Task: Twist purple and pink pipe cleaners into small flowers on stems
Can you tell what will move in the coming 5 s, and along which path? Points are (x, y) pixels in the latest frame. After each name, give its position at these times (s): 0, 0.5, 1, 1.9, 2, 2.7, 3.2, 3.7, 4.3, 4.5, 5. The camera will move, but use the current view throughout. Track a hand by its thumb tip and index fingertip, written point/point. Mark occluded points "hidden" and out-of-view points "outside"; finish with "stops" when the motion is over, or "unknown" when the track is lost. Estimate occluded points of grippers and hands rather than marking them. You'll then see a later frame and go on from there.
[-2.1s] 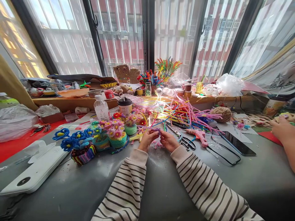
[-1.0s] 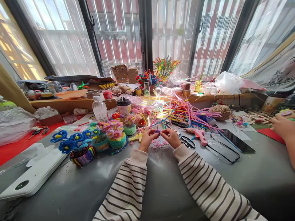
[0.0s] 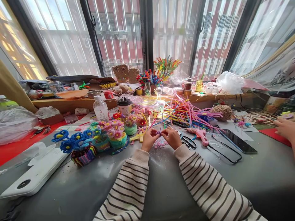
left hand: (161, 135)/(157, 132) (159, 133)/(157, 130) (159, 133)/(158, 131) (159, 131)/(154, 128) (159, 131)/(154, 128) (160, 134)/(155, 127) (160, 134)/(154, 127) (160, 136)/(157, 128) (160, 136)/(159, 134) (160, 134)/(158, 134) (160, 131)/(161, 131)
right hand: (161, 133)/(161, 135) (162, 132)/(160, 128) (161, 132)/(161, 133) (160, 132)/(160, 134) (161, 133)/(161, 135) (161, 133)/(161, 135) (161, 133)/(162, 136) (162, 135)/(161, 135) (161, 134)/(161, 135) (162, 133)/(162, 135) (163, 130)/(162, 131)

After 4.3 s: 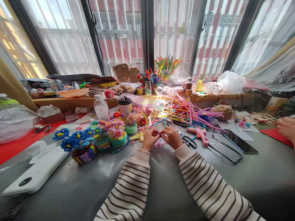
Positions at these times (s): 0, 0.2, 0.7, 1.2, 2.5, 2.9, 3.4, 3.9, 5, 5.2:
left hand: (161, 135)/(159, 134) (160, 133)/(158, 134) (160, 130)/(161, 130) (163, 137)/(163, 135) (164, 134)/(162, 135) (160, 131)/(161, 129) (161, 132)/(161, 127) (160, 132)/(161, 130) stops
right hand: (162, 134)/(161, 135) (162, 132)/(163, 135) (163, 129)/(163, 130) (163, 131)/(162, 133) (164, 130)/(164, 131) (167, 128)/(165, 132) (164, 130)/(163, 131) (163, 131)/(163, 133) stops

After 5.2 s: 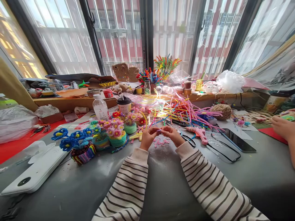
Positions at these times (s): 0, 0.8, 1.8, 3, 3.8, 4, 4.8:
purple and pink pipe cleaner flower: (159, 131) (160, 131) (159, 133) (159, 131) (159, 131) (159, 132) (153, 135)
left hand: (161, 132)/(160, 130) (161, 132)/(158, 130) (159, 134)/(160, 130) (160, 131)/(158, 130) (160, 132)/(161, 128) (159, 132)/(161, 129) (154, 127)/(156, 136)
right hand: (161, 132)/(162, 132) (161, 132)/(161, 130) (160, 133)/(161, 133) (161, 130)/(161, 131) (163, 130)/(162, 131) (166, 125)/(163, 125) (177, 121)/(169, 122)

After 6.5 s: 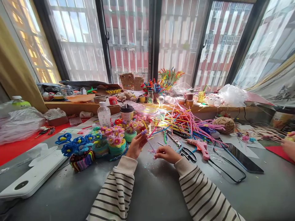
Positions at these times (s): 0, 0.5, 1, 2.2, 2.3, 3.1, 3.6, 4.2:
purple and pink pipe cleaner flower: (144, 133) (148, 133) (158, 136) (159, 140) (160, 140) (166, 136) (176, 134) (165, 136)
left hand: (146, 135)/(146, 133) (149, 135)/(148, 134) (155, 139)/(155, 140) (158, 141)/(159, 141) (158, 141)/(159, 140) (162, 145)/(164, 148) (160, 145)/(162, 148) (163, 146)/(162, 148)
right hand: (154, 155)/(155, 160) (160, 147)/(160, 150) (161, 143)/(162, 138) (163, 141)/(162, 142) (163, 141)/(162, 142) (164, 139)/(161, 140) (173, 134)/(171, 134) (166, 137)/(163, 137)

